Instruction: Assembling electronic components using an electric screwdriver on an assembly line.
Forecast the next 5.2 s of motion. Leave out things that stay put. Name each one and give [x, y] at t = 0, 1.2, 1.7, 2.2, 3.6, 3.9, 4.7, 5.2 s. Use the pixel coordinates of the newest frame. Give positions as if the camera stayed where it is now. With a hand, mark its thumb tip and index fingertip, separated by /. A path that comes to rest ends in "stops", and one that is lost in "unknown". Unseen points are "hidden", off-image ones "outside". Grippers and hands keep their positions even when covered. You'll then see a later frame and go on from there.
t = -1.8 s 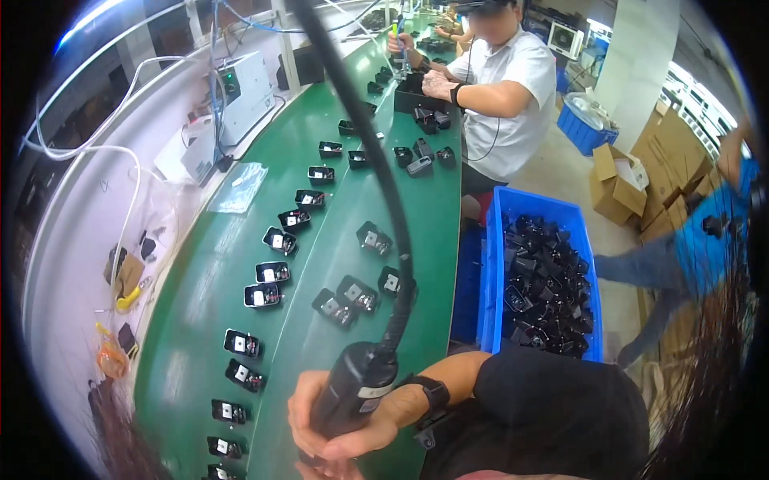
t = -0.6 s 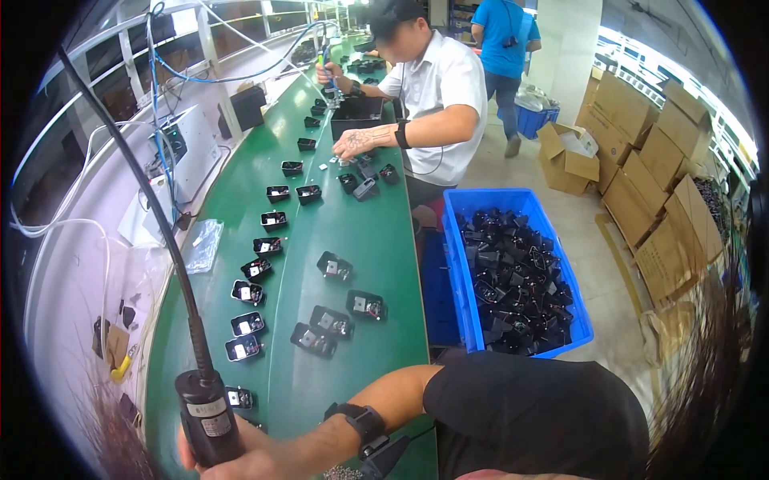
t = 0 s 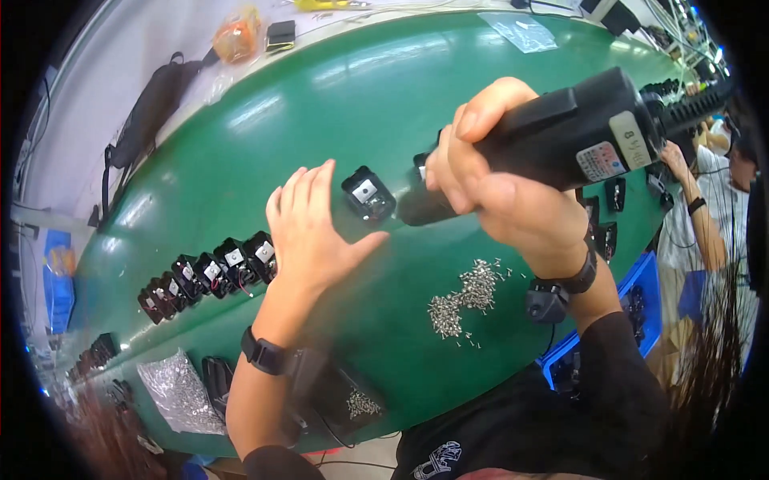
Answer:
black electric screwdriver: [547, 142] [438, 176] [532, 213] [538, 209] hidden hidden [603, 230] [528, 185]
left hand: [375, 233]/[329, 161] [387, 218]/[364, 193] [388, 217]/[360, 161] [476, 290]/[472, 273] [424, 252]/[435, 249] [392, 254]/[408, 253] [460, 337]/[443, 315] [394, 231]/[382, 173]
right hand: [476, 188]/[463, 121] [417, 173]/[427, 153] [520, 188]/[518, 150] [537, 189]/[527, 152] unknown

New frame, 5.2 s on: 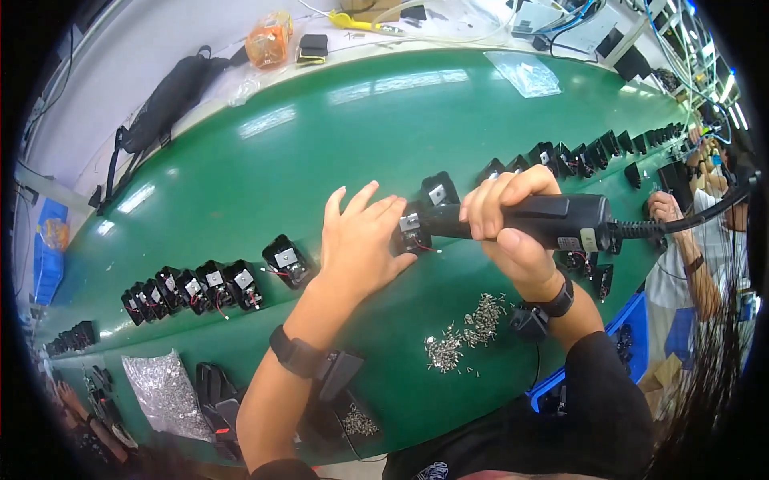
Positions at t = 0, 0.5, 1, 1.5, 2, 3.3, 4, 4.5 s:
black electric screwdriver: [529, 221] [504, 171] [496, 227] [607, 296] [586, 305] [598, 311] [590, 300] [518, 191]
black plastic housing with wires: [412, 229] [405, 229] [404, 233] [434, 237] stops
left hand: [406, 256]/[402, 202] [405, 252]/[400, 207] [399, 251]/[394, 208] [391, 224]/[385, 183] [421, 258]/[427, 248] [442, 295]/[443, 288] [437, 276]/[441, 252] [403, 241]/[388, 187]
right hand: [499, 234]/[514, 193] [466, 195]/[465, 162] [433, 243]/[443, 228] [572, 315]/[583, 270] [534, 327]/[552, 290] [570, 335]/[586, 290] [569, 318]/[586, 274] [480, 192]/[492, 162]

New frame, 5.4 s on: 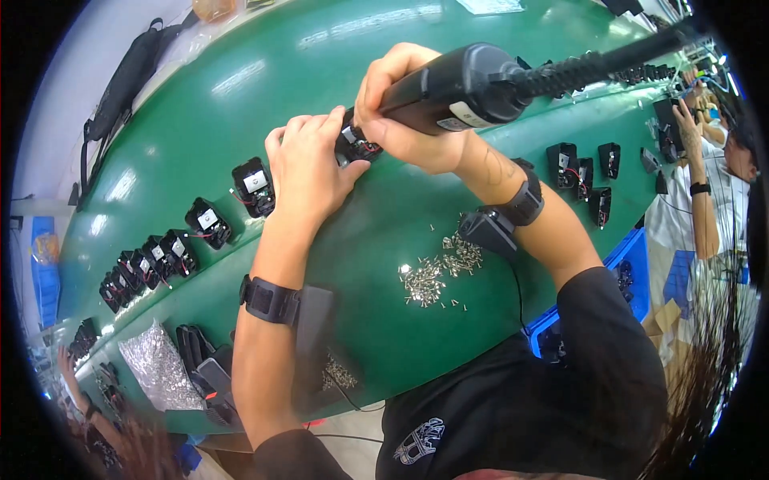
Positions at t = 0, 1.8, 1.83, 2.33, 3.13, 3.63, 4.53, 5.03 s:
black electric screwdriver: [439, 94] [543, 135] [541, 135] [550, 126] [565, 111] [550, 61] [487, 64] [493, 82]
black plastic housing with wires: [356, 139] [294, 144] stops
black plastic housing with wires: [460, 106] [460, 106] [460, 106] [460, 106] [460, 106] [460, 106] [460, 106] [427, 108]
left hand: [357, 164]/[342, 112] [376, 167]/[379, 150] [374, 166]/[376, 152] [372, 154]/[368, 145] [364, 145]/[358, 142] [362, 142]/[331, 80] [375, 154]/[355, 105] [398, 147]/[374, 95]
right hand: [365, 125]/[375, 97] [472, 140]/[496, 96] [472, 141]/[497, 96] [503, 126]/[523, 82] [575, 101]/[561, 56] [501, 62]/[511, 26] [435, 83]/[446, 40] [427, 90]/[442, 56]

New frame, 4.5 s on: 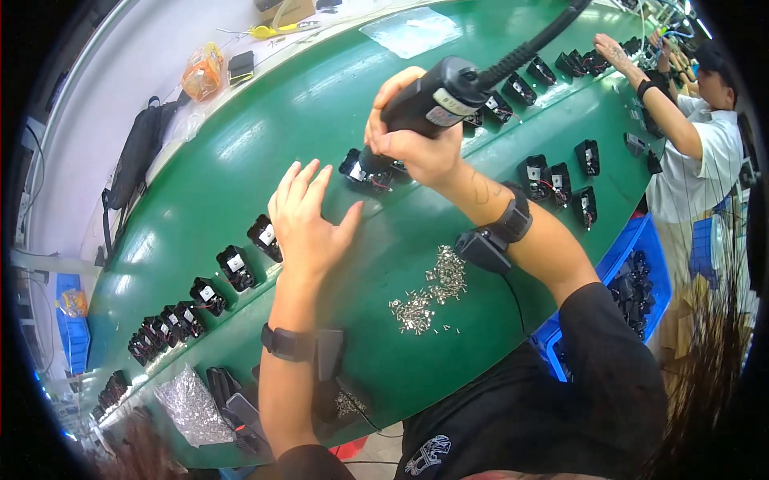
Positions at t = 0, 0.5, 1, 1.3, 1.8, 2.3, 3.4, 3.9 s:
black electric screwdriver: [421, 110] [430, 125] [430, 124] [429, 126] [420, 126] [454, 124] [410, 140] [403, 136]
black plastic housing with wires: [364, 172] [364, 177] [361, 178] [361, 180] [356, 181] [342, 180] [341, 187] [337, 188]
left hand: [355, 206]/[328, 167] [376, 196]/[347, 152] [370, 198]/[348, 152] [369, 199]/[348, 153] [365, 198]/[345, 156] [358, 185]/[338, 155] [359, 212]/[336, 160] [355, 211]/[336, 165]
right hand: [378, 141]/[380, 100] [374, 148]/[380, 115] [375, 151]/[379, 113] [372, 154]/[377, 116] [368, 152]/[371, 114] [401, 143]/[407, 100] [359, 164]/[364, 124] [350, 162]/[355, 127]

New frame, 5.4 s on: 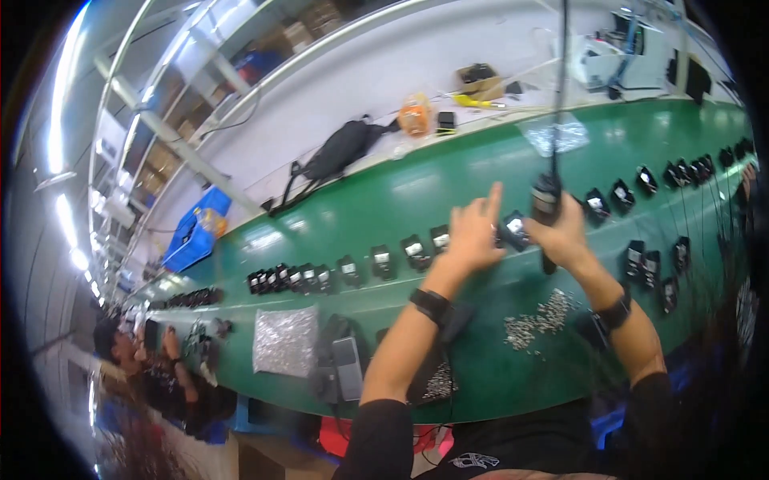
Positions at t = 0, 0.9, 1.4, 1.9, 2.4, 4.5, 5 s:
black electric screwdriver: [547, 218] [578, 216] [557, 208] [620, 212] [609, 241] [566, 211] [644, 231]
black plastic housing with wires: [517, 230] [517, 230] [517, 230] [517, 230] [517, 230] [497, 234] [500, 229]
left hand: [505, 249]/[500, 187] [546, 303]/[540, 301] [537, 284]/[532, 281] [520, 261]/[525, 275] [511, 256]/[517, 277] [493, 253]/[492, 219] [531, 302]/[536, 295]
right hand: [524, 221]/[534, 196] [553, 250]/[554, 223] [543, 256]/[540, 244] [591, 220]/[603, 172] [576, 260]/[597, 216] [517, 226]/[524, 202] [646, 257]/[654, 212]

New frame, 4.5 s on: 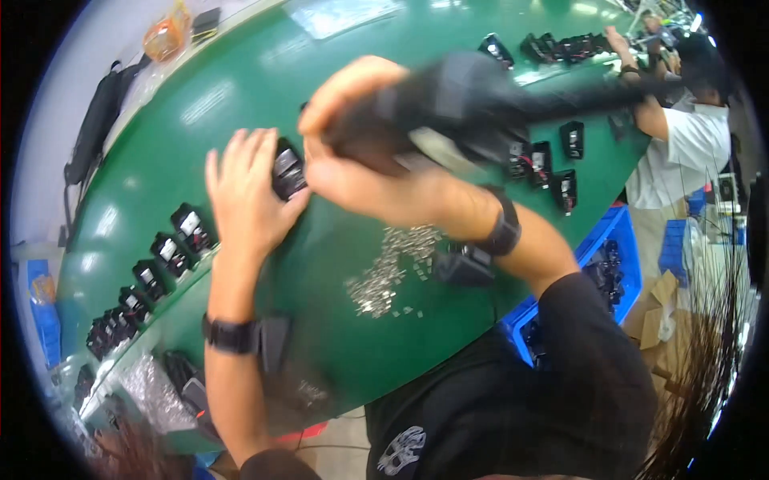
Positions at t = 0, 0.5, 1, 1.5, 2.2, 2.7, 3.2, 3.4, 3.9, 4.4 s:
black electric screwdriver: [415, 118] [652, 226] [605, 223] [559, 219] [399, 48] [374, 73] [485, 95] [594, 173] [625, 208] [618, 214]
black plastic housing with wires: [345, 112] [345, 112] [345, 112] [345, 112] [312, 130] [306, 137] [319, 128] stops
left hand: [298, 186]/[281, 139] [376, 245]/[380, 234] [347, 239]/[352, 219] [316, 222]/[346, 231] [319, 159]/[304, 105] [321, 160]/[304, 114] [316, 161]/[298, 106] [388, 210]/[396, 182] [410, 193]/[408, 193] [386, 177]/[400, 197]
right hand: [311, 171]/[312, 120] [647, 283]/[678, 190] [638, 309]/[674, 223] [618, 285]/[646, 204] [336, 75]/[334, 40] [302, 119]/[301, 96] [390, 131]/[400, 79] [567, 205]/[574, 148] [612, 257]/[636, 205] [610, 279]/[644, 229]

